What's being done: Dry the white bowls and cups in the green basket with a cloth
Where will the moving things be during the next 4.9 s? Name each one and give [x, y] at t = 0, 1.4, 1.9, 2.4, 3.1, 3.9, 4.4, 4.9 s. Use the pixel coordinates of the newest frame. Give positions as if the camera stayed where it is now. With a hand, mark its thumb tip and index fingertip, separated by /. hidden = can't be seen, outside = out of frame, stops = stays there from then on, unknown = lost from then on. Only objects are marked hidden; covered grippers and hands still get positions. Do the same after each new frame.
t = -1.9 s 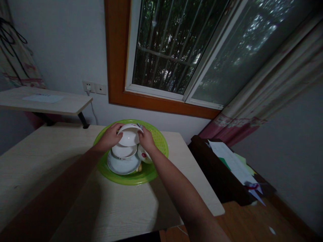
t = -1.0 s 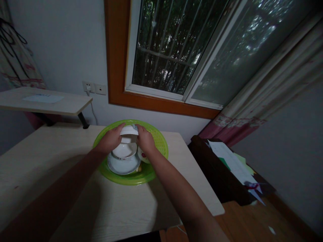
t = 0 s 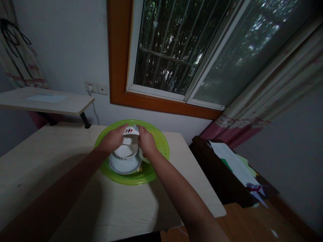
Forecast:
left hand: [121, 135]/[128, 125] [124, 133]/[125, 128] [121, 136]/[127, 129] [123, 133]/[125, 128] [123, 133]/[126, 127] [129, 132]/[132, 124] stops

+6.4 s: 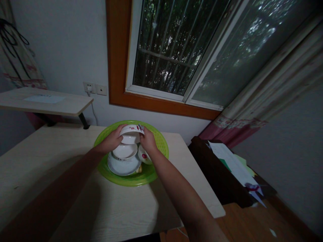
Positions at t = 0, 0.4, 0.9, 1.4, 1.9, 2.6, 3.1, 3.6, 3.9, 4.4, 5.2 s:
small gray-blue cloth: hidden hidden hidden hidden hidden hidden [130, 132] [141, 131] [136, 131] [129, 132] [134, 128]
left hand: [122, 137]/[128, 125] [122, 134]/[126, 124] [122, 134]/[128, 125] [122, 134]/[127, 124] [120, 136]/[125, 129] [120, 133]/[124, 127] [119, 134]/[123, 129] [117, 136]/[124, 125] [121, 134]/[125, 125] [118, 136]/[124, 131] [118, 134]/[124, 127]
right hand: [141, 134]/[137, 128] [141, 134]/[137, 129] [140, 134]/[137, 129] [140, 133]/[136, 130] [139, 135]/[136, 127] [140, 133]/[137, 127] [133, 137]/[128, 125] [139, 136]/[136, 131] [139, 133]/[136, 130] [135, 137]/[128, 127] [139, 137]/[135, 126]

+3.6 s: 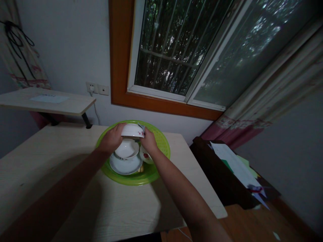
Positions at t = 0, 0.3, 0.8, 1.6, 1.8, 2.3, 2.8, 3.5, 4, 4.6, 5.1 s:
small gray-blue cloth: [142, 130] [138, 131] [130, 132] [136, 128] [143, 127] [134, 130] [144, 126] [139, 128] [137, 127] [144, 125] [134, 129]
left hand: [119, 136]/[126, 125] [123, 134]/[127, 125] [120, 136]/[126, 131] [120, 134]/[126, 127] [124, 132]/[126, 126] [121, 136]/[126, 131] [125, 133]/[125, 129] [126, 133]/[129, 127] [123, 134]/[127, 128] [125, 134]/[125, 131] [123, 134]/[126, 132]
right hand: [141, 136]/[137, 131] [141, 133]/[138, 130] [137, 137]/[130, 127] [141, 136]/[136, 125] [142, 133]/[138, 129] [140, 136]/[135, 127] [143, 133]/[140, 129] [142, 133]/[138, 127] [142, 135]/[137, 126] [144, 132]/[141, 127] [141, 135]/[136, 126]

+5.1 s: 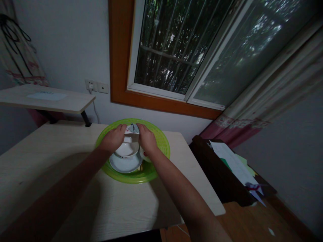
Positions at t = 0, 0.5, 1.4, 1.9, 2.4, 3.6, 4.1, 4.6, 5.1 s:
small gray-blue cloth: [134, 128] [142, 125] [142, 125] [140, 125] [138, 126] [136, 126] [139, 126] stops
left hand: [123, 133]/[125, 130] [123, 131]/[125, 129] [123, 132]/[126, 127] [123, 132]/[126, 125] [122, 133]/[126, 128] [122, 133]/[127, 126] [125, 136]/[136, 128] stops

